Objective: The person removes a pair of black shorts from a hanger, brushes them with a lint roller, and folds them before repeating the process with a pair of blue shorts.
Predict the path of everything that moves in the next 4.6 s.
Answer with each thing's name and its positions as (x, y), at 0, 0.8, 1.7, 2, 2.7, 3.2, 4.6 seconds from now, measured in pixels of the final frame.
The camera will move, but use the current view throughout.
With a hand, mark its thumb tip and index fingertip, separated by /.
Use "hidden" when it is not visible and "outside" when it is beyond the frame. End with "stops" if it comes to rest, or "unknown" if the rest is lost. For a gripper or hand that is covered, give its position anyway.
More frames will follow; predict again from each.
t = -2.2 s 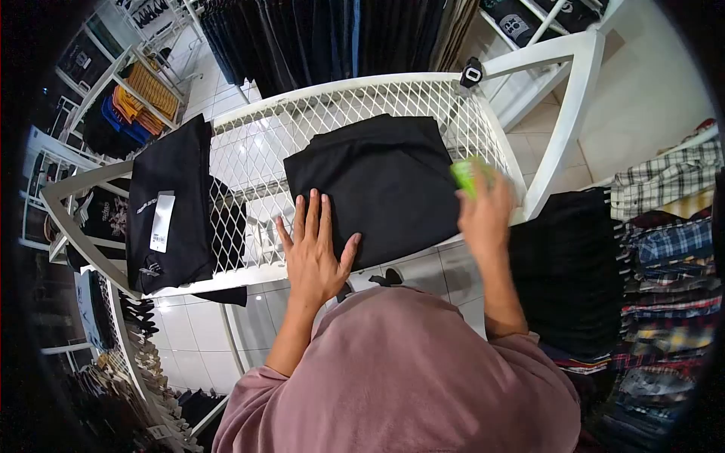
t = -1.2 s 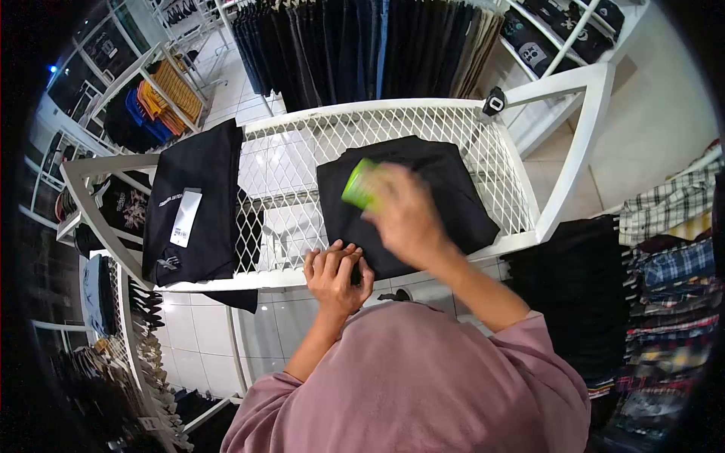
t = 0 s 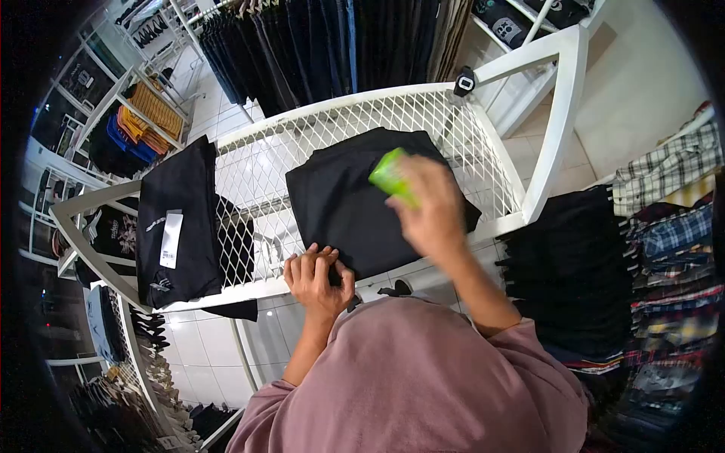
black folded shorts: (374, 202) (374, 202) (372, 163) (367, 126) (387, 205) stops
green lint roller: (394, 176) (486, 160) (502, 183) (512, 200) (475, 162) (371, 131) (394, 202)
left hand: (335, 264)/(333, 255) (335, 264)/(331, 254) (283, 208)/(288, 192) (212, 134)/(202, 115) (347, 235)/(333, 206) (346, 243)/(327, 207) (349, 246)/(338, 213)
right hand: (394, 200)/(399, 164) (483, 172)/(491, 144) (468, 160)/(466, 150) (520, 77)/(523, 62) (478, 180)/(481, 152) (374, 154)/(372, 121) (406, 228)/(397, 197)

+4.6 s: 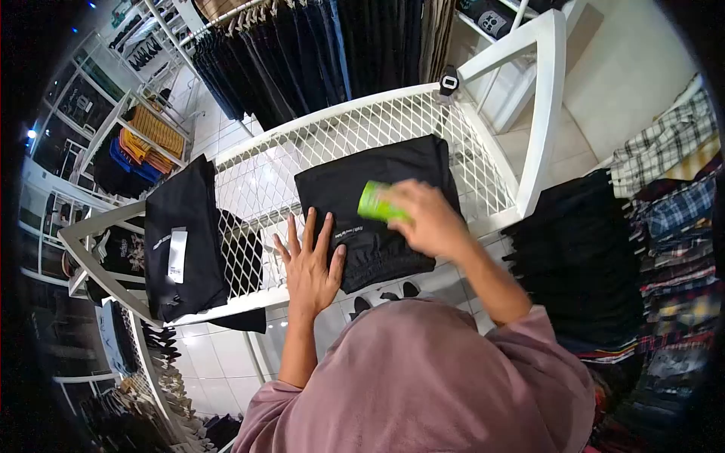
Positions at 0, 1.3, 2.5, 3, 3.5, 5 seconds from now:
black folded shorts: (379, 206) (379, 206) (315, 302) (195, 384) (86, 352) (114, 336)
green lint roller: (383, 203) (473, 174) stops
left hand: (341, 248)/(330, 217) (324, 250)/(295, 234) (281, 389)/(266, 352) (205, 425)/(197, 417) (98, 380)/(95, 374) (229, 344)/(222, 335)
right hand: (395, 227)/(384, 197) (465, 203)/(484, 176) (341, 351)/(354, 319) (205, 407)/(183, 374) (81, 337)/(73, 321) (243, 328)/(244, 323)

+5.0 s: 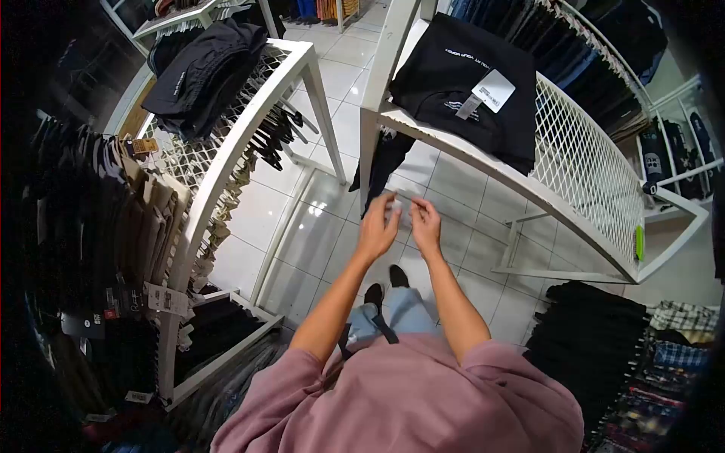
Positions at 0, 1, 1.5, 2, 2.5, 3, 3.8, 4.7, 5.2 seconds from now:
navy blue shorts: hidden hidden (425, 227) (495, 291) (632, 235) (569, 185) (573, 190) stops
translucent clip hanger: hidden hidden (459, 207) (546, 275) (681, 178) (596, 113) (622, 80) (249, 371) (183, 370)
left hand: (400, 209)/(391, 192) (401, 171)/(411, 148) (434, 260)/(454, 248) (490, 247)/(484, 241) (659, 149)/(650, 130) (572, 77)/(562, 85) (578, 25)/(575, 26) (225, 370)/(220, 366) (190, 390)/(184, 370)
right hand: (410, 205)/(410, 200) (415, 147)/(414, 140) (461, 249)/(462, 246) (581, 321)/(577, 310) (703, 227)/(692, 214) (624, 132)/(613, 132) (658, 117)/(645, 107) (285, 381)/(271, 373) (186, 372)/(186, 364)

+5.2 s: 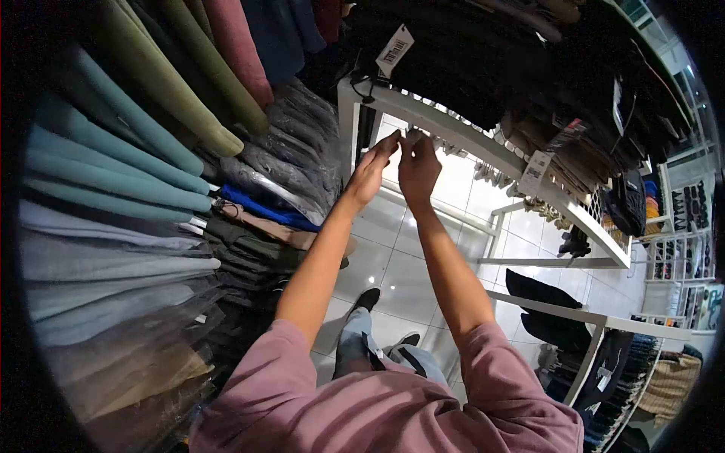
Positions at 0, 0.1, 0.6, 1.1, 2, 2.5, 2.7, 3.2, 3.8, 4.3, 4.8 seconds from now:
green lint roller: outside outside outside outside outside outside outside outside outside outside (571, 447)
left hand: (385, 141)/(398, 133) (389, 128)/(400, 122) (396, 133)/(406, 124) (437, 292)/(436, 294) outside outside outside outside outside outside outside
right hand: (403, 138)/(411, 140) (410, 129)/(416, 124) (406, 130)/(413, 129) (477, 320)/(483, 311) outside outside outside outside outside outside outside

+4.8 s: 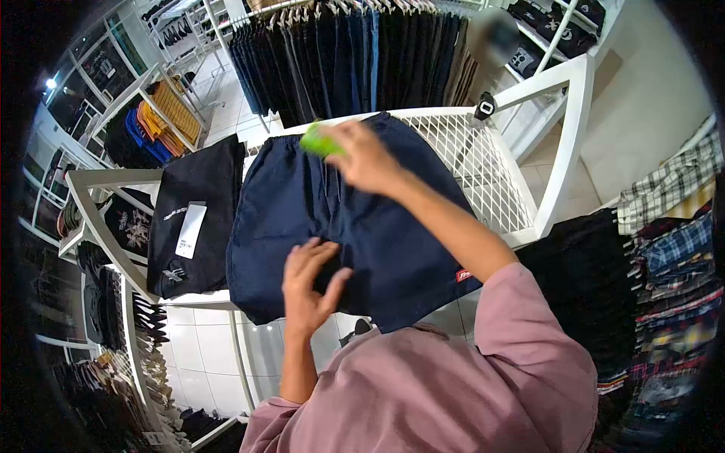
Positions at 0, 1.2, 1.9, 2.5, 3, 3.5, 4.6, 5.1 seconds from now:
green lint roller: (322, 142) (253, 179) (280, 199) (359, 295) (512, 284) (462, 203) (518, 201) (518, 201)
navy blue shorts: (346, 221) (346, 221) (346, 221) (346, 221) (346, 221) (346, 221) (370, 224) (340, 213)
left hand: (347, 272)/(334, 250) (275, 266)/(249, 248) (242, 284)/(239, 272) (254, 281)/(249, 269) (387, 275)/(374, 241) (388, 275)/(374, 240) (478, 315)/(478, 252) (397, 304)/(409, 263)
right hand: (329, 160)/(322, 129) (280, 188)/(265, 167) (306, 201)/(296, 175) (375, 305)/(374, 279) (497, 283)/(524, 272) (458, 212)/(475, 189) (494, 264)/(489, 252) (425, 117)/(399, 129)

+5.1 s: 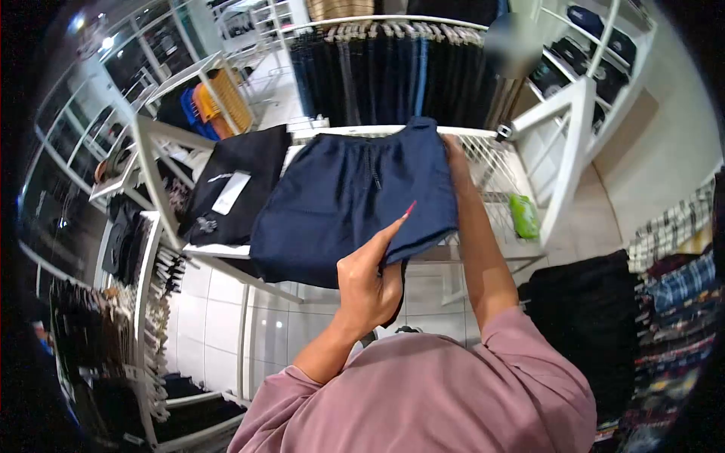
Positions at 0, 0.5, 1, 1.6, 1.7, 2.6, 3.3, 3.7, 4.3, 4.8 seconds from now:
green lint roller: (523, 215) (523, 215) (523, 215) (523, 215) (523, 215) (412, 226) (359, 133) (331, 129) (452, 165) (466, 190)
navy blue shorts: (362, 202) (326, 226) (342, 221) (384, 206) (384, 207) (377, 210) (378, 213) stops
left hand: (386, 259)/(399, 220) (263, 279)/(249, 276) (272, 280)/(281, 279) (308, 251)/(340, 261) (309, 252)/(342, 260) (346, 262)/(345, 272) (339, 272)/(343, 284) (328, 267)/(337, 273) (308, 282)/(316, 272) (317, 266)/(324, 246)
right hand: (442, 128)/(422, 137) (359, 129)/(381, 133) (339, 128)/(367, 122) (361, 286)/(351, 254) (369, 287)/(356, 268) (406, 232)/(407, 201) (359, 141)/(355, 121) (332, 137)/(325, 119) (449, 169)/(451, 144) (469, 257)/(440, 235)

